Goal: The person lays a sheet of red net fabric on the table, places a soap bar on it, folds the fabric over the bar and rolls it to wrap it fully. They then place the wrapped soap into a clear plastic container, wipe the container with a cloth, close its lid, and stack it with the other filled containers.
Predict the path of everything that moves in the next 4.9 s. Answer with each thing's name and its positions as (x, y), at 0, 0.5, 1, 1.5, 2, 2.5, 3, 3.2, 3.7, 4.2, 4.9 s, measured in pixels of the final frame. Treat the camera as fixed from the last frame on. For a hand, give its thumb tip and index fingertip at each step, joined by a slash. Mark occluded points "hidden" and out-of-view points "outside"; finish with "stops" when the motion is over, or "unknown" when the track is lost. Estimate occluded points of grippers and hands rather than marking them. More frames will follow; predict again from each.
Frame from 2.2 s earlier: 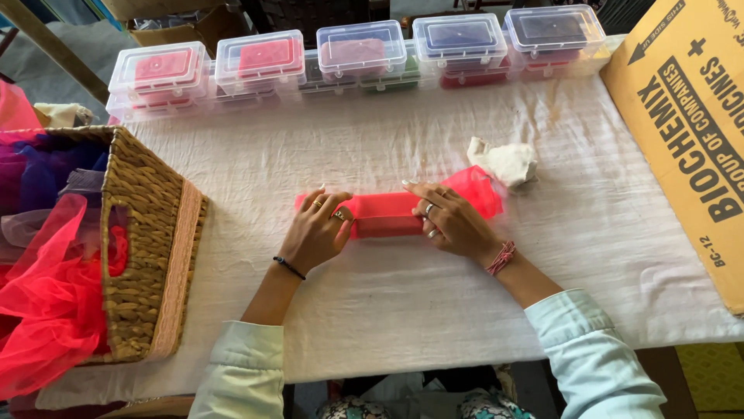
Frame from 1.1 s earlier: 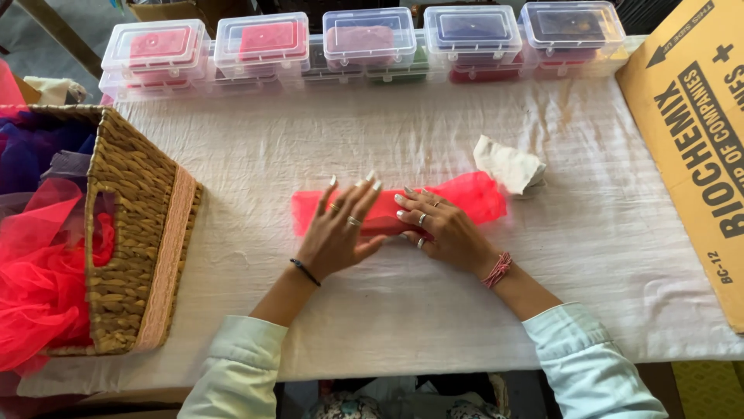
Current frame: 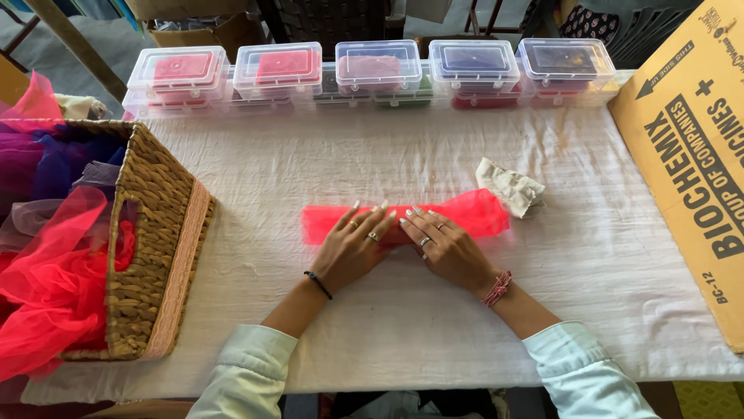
soap bar wrapped in red net fabric: (395, 225) (389, 221) (390, 214) (392, 215) (393, 217) (392, 217) (395, 218) (396, 219) (413, 218) stops
left hand: (392, 247)/(391, 213) (333, 217)/(341, 206) (320, 228)/(334, 253) (374, 207)/(381, 210) (371, 202)/(375, 201) (349, 195)/(363, 186) (361, 200)/(373, 206) (363, 201)/(372, 211) (384, 215)/(382, 200) (389, 218)/(384, 199) (404, 235)/(399, 205)
right hand: (422, 239)/(405, 218) (421, 238)/(404, 217) (420, 235)/(405, 210) (415, 239)/(405, 211) (415, 238)/(402, 216) (413, 237)/(400, 218) (413, 238)/(400, 217) (413, 239)/(400, 218) (415, 240)/(405, 222) (416, 244)/(404, 225) (422, 244)/(421, 230)

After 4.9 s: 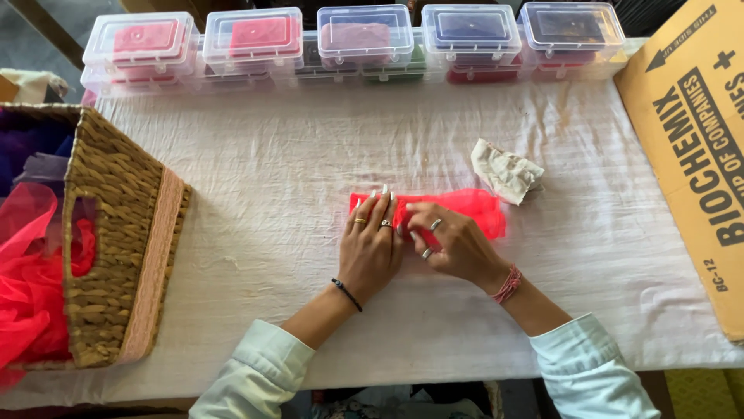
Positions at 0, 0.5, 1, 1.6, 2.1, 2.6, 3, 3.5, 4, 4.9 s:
soap bar wrapped in red net fabric: (405, 214) (405, 216) (412, 217) (421, 222) (419, 224) (408, 231) (403, 245) (411, 233) (409, 216) (404, 222)
left hand: (397, 231)/(391, 199) (401, 243)/(379, 187) (398, 226)/(400, 214) (398, 217)/(404, 218) (401, 215)/(409, 205) (404, 230)/(393, 215) (412, 244)/(400, 221) (409, 240)/(423, 203) (412, 224)/(406, 176) (407, 217)/(386, 179)
right hand: (416, 241)/(415, 225) (416, 232)/(410, 219) (421, 228)/(422, 194) (443, 249)/(443, 225) (444, 239)/(450, 231) (449, 237)/(443, 228) (448, 236)/(446, 218) (450, 198)/(466, 179) (423, 206)/(422, 207) (410, 228)/(411, 191)

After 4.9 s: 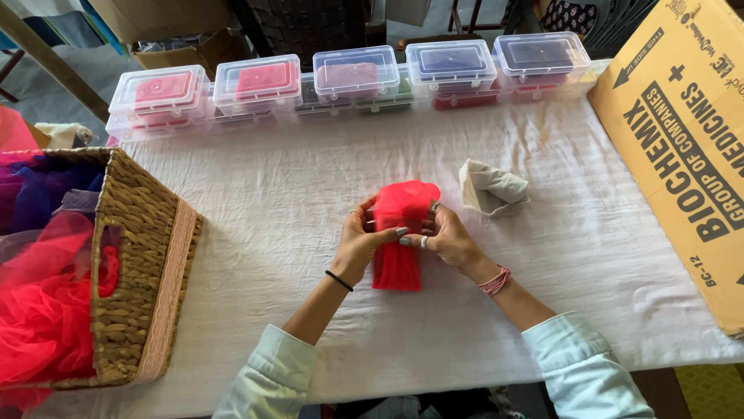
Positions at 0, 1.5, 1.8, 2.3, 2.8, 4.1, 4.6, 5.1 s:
soap bar wrapped in red net fabric: (399, 235) (405, 243) (409, 250) (405, 252) (407, 249) (402, 252) (399, 244) (408, 251)
left hand: (401, 230)/(380, 196) (398, 226)/(394, 221) (409, 232)/(396, 221) (382, 250)/(391, 241) (411, 290)/(398, 250) (375, 243)/(377, 218) (376, 218)/(388, 220) (407, 243)/(405, 233)
right hand: (404, 240)/(403, 206) (412, 238)/(414, 218) (410, 240)/(414, 202) (417, 227)/(413, 219) (411, 225)/(402, 211) (406, 294)/(396, 269) (413, 275)/(413, 247) (440, 228)/(429, 221)

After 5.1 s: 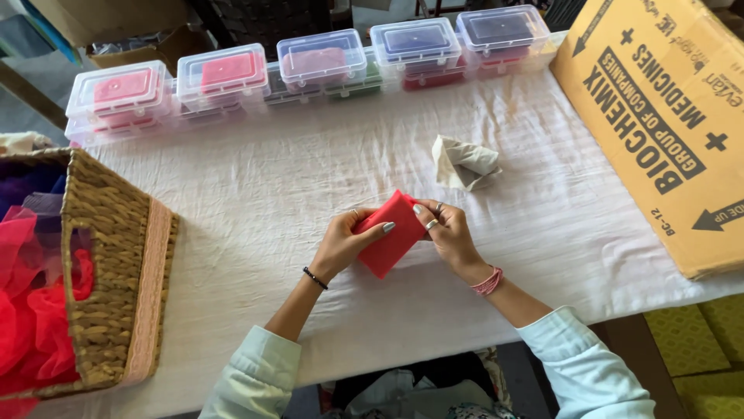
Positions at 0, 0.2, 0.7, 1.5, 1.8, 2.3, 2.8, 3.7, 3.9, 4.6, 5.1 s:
soap bar wrapped in red net fabric: (389, 234) (388, 232) (388, 220) (389, 228) (391, 227) (391, 227) (393, 224) (389, 222) (389, 218) (382, 217) (385, 203)
left hand: (388, 226)/(385, 217) (384, 224)/(383, 214) (393, 240)/(375, 201) (389, 252)/(379, 209) (390, 252)/(380, 205) (390, 250)/(379, 208) (390, 251)/(383, 202) (395, 249)/(382, 197) (389, 244)/(385, 198) (347, 200)/(336, 208) (373, 225)/(355, 196)
right hand: (419, 208)/(408, 203) (412, 216)/(404, 204) (417, 219)/(414, 204) (408, 232)/(407, 212) (410, 231)/(406, 214) (408, 232)/(405, 214) (409, 226)/(411, 205) (405, 237)/(404, 213) (412, 240)/(401, 212) (412, 237)/(403, 212) (415, 222)/(405, 201)

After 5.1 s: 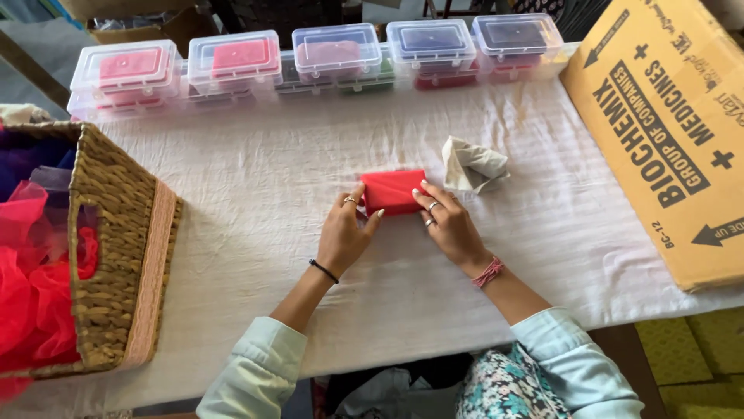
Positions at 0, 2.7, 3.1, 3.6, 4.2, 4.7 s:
white wiping cloth: (474, 165) (474, 165) (474, 165) (474, 165) (473, 159) (454, 157)
clear plastic container with lid: hidden hidden (170, 374) (367, 146) (333, 169) (361, 157)
right hand: (422, 212)/(414, 191) (402, 195)/(409, 192) (400, 219)/(398, 182) (416, 225)/(413, 193) (472, 165)/(485, 140) (458, 155)/(456, 145)

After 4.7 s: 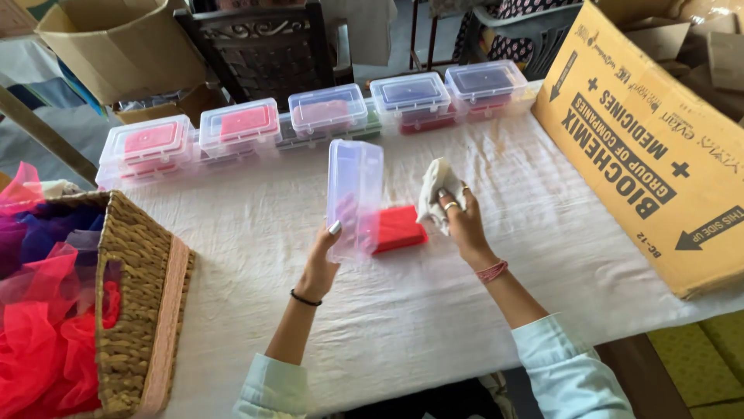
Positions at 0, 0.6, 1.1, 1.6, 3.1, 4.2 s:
white wiping cloth: (439, 193) (428, 205) (402, 214) (354, 253) (437, 213) (377, 233)
clear plastic container with lid: (355, 200) (399, 205) (374, 216) (401, 220) (408, 244) (386, 212)
left hand: (338, 226)/(350, 199) (357, 228)/(365, 205) (378, 254)/(326, 187) (366, 235)/(343, 205) (418, 277)/(378, 224) (368, 243)/(324, 215)
right hand: (444, 191)/(442, 182) (427, 217)/(424, 191) (402, 246)/(398, 224) (376, 266)/(354, 240) (428, 215)/(427, 194) (387, 261)/(382, 241)

